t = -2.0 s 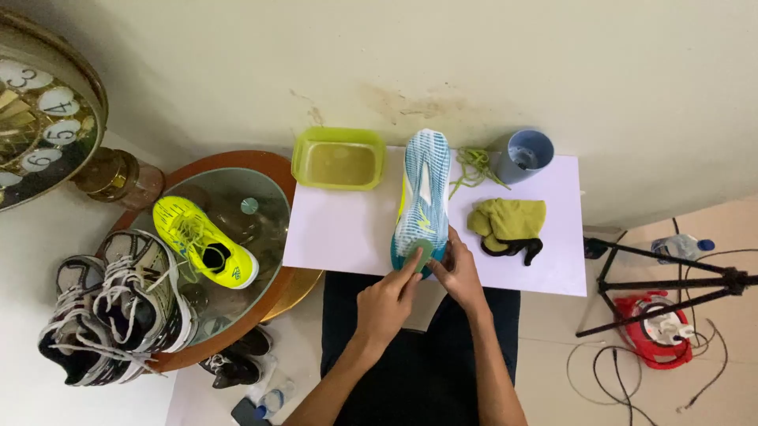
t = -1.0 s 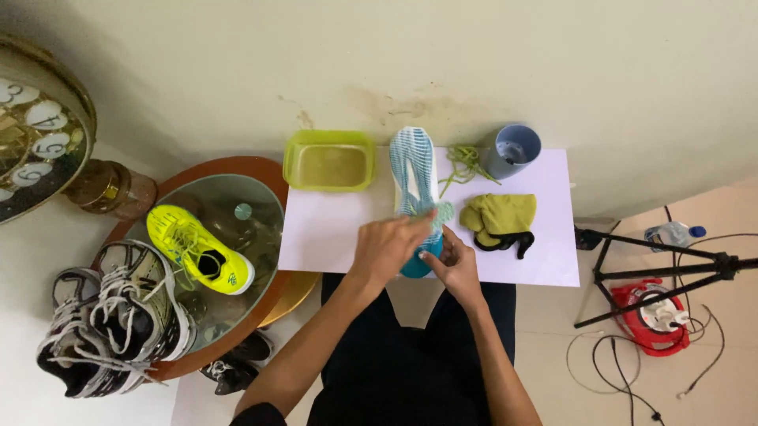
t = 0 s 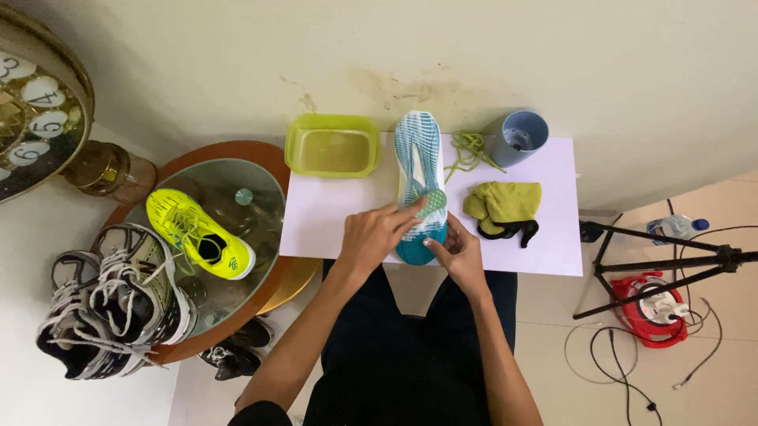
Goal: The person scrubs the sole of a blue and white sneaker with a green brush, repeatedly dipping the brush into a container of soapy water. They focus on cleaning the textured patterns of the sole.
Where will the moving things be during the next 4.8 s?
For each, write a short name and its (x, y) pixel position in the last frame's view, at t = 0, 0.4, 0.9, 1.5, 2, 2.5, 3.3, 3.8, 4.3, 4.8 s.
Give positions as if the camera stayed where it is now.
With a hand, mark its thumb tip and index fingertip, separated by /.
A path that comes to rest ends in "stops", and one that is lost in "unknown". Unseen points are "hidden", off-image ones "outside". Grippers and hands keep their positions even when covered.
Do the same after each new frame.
green scrubbing brush: (430, 205) (441, 235) (438, 212) (426, 218) (413, 211) (420, 237) (413, 236) (405, 202) (397, 246) (422, 190)
left hand: (420, 222)/(423, 212) (427, 241)/(437, 229) (420, 227)/(438, 212) (413, 234)/(415, 231) (400, 229)/(406, 221) (407, 248)/(417, 240) (400, 250)/(412, 235) (401, 221)/(397, 191) (392, 267)/(386, 237) (419, 212)/(412, 181)
right hand: (428, 240)/(438, 212) (428, 242)/(439, 211) (426, 243)/(444, 211) (427, 241)/(442, 206) (432, 242)/(446, 204) (438, 243)/(453, 204) stops

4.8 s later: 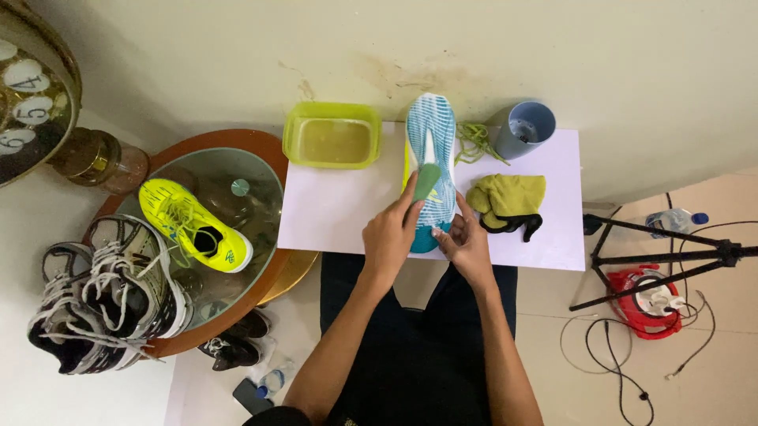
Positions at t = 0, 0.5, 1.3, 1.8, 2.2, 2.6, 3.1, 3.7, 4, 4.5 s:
green scrubbing brush: (425, 182) (416, 224) (403, 217) (350, 134) (346, 129) (335, 126) (388, 131) (420, 224) (426, 152) (424, 201)
left hand: (422, 205)/(415, 173) (411, 245)/(408, 215) (397, 235)/(395, 207) (341, 143)/(345, 128) (334, 136)/(339, 127) (318, 131)/(327, 133) (364, 144)/(371, 140) (412, 244)/(414, 241) (421, 176)/(421, 167) (415, 225)/(416, 222)

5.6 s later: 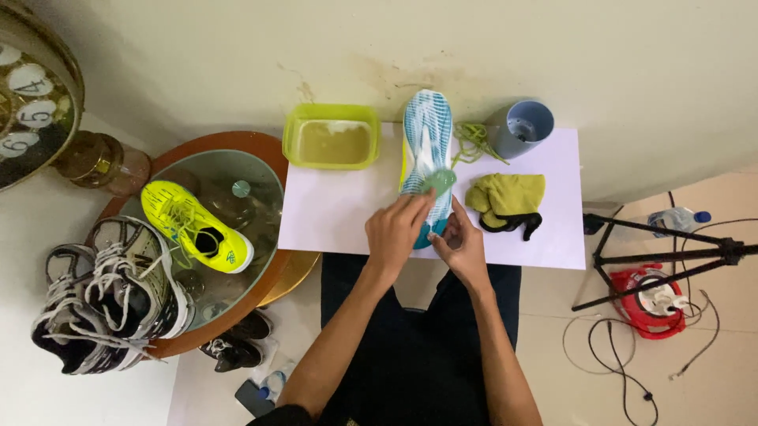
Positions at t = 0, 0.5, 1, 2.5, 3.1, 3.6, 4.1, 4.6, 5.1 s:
green scrubbing brush: (437, 185) (399, 252) (418, 207) (413, 235) (417, 248) (406, 254) (430, 240) (424, 231) (416, 234)
left hand: (433, 202)/(430, 203) (397, 270)/(411, 268) (421, 237)/(437, 231) (399, 248)/(404, 272) (404, 262)/(405, 286) (396, 272)/(397, 293) (416, 253)/(418, 277) (410, 237)/(397, 266) (403, 228)/(380, 234)

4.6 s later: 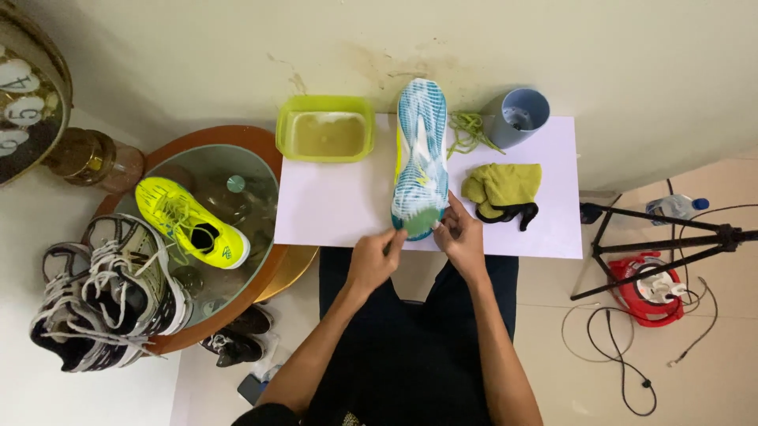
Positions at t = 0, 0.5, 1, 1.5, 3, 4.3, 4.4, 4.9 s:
green scrubbing brush: (419, 222) (411, 226) (412, 242) (403, 240) (402, 191) (394, 228) (388, 202) (389, 197)
left hand: (406, 229)/(393, 259) (398, 220)/(375, 226) (401, 236)/(379, 242) (389, 235)/(375, 239) (386, 194)/(373, 204) (381, 216)/(370, 222) (372, 195)/(365, 201) (373, 193)/(368, 197)

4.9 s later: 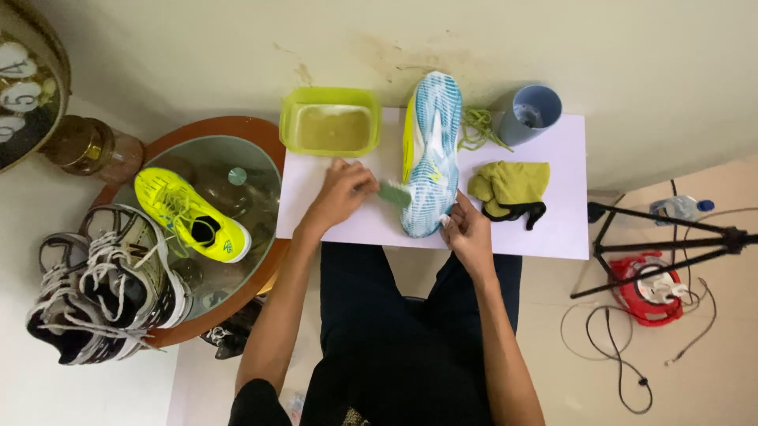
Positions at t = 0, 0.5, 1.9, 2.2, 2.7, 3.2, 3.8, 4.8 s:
green scrubbing brush: (393, 194) (392, 214) (404, 241) (384, 203) (387, 219) (389, 201) (416, 176) (437, 233)
left hand: (377, 190)/(371, 194) (379, 200)/(372, 203) (397, 225)/(389, 226) (371, 191)/(363, 188) (379, 209)/(368, 206) (375, 190)/(372, 186) (401, 177)/(398, 170) (433, 217)/(426, 220)
right hand: (446, 221)/(449, 187) (445, 221)/(449, 189) (445, 221)/(450, 190) (445, 221)/(450, 190) (444, 219)/(449, 188) (445, 220)/(450, 189) (445, 225)/(451, 192) (486, 201)/(449, 189)

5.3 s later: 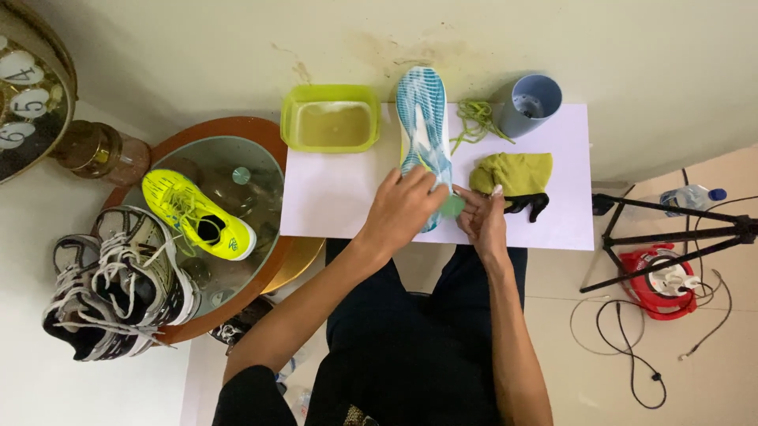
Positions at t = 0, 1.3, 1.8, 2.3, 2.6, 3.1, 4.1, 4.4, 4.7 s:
green scrubbing brush: (450, 206) (450, 195) (453, 207) (445, 225) (419, 239) (425, 238) (408, 221) (403, 209) (402, 192)
left hand: (434, 187)/(435, 198) (434, 189)/(427, 200) (426, 208)/(431, 226) (424, 230)/(428, 232) (401, 242)/(404, 232) (411, 244)/(404, 240) (397, 207)/(391, 204) (395, 192)/(391, 185) (388, 179)/(385, 171)
right hand: (503, 190)/(455, 187) (503, 188)/(453, 185) (508, 189)/(456, 180) (504, 186)/(454, 179) (443, 205)/(444, 186) (443, 207)/(441, 218) (453, 204)/(447, 216) stops

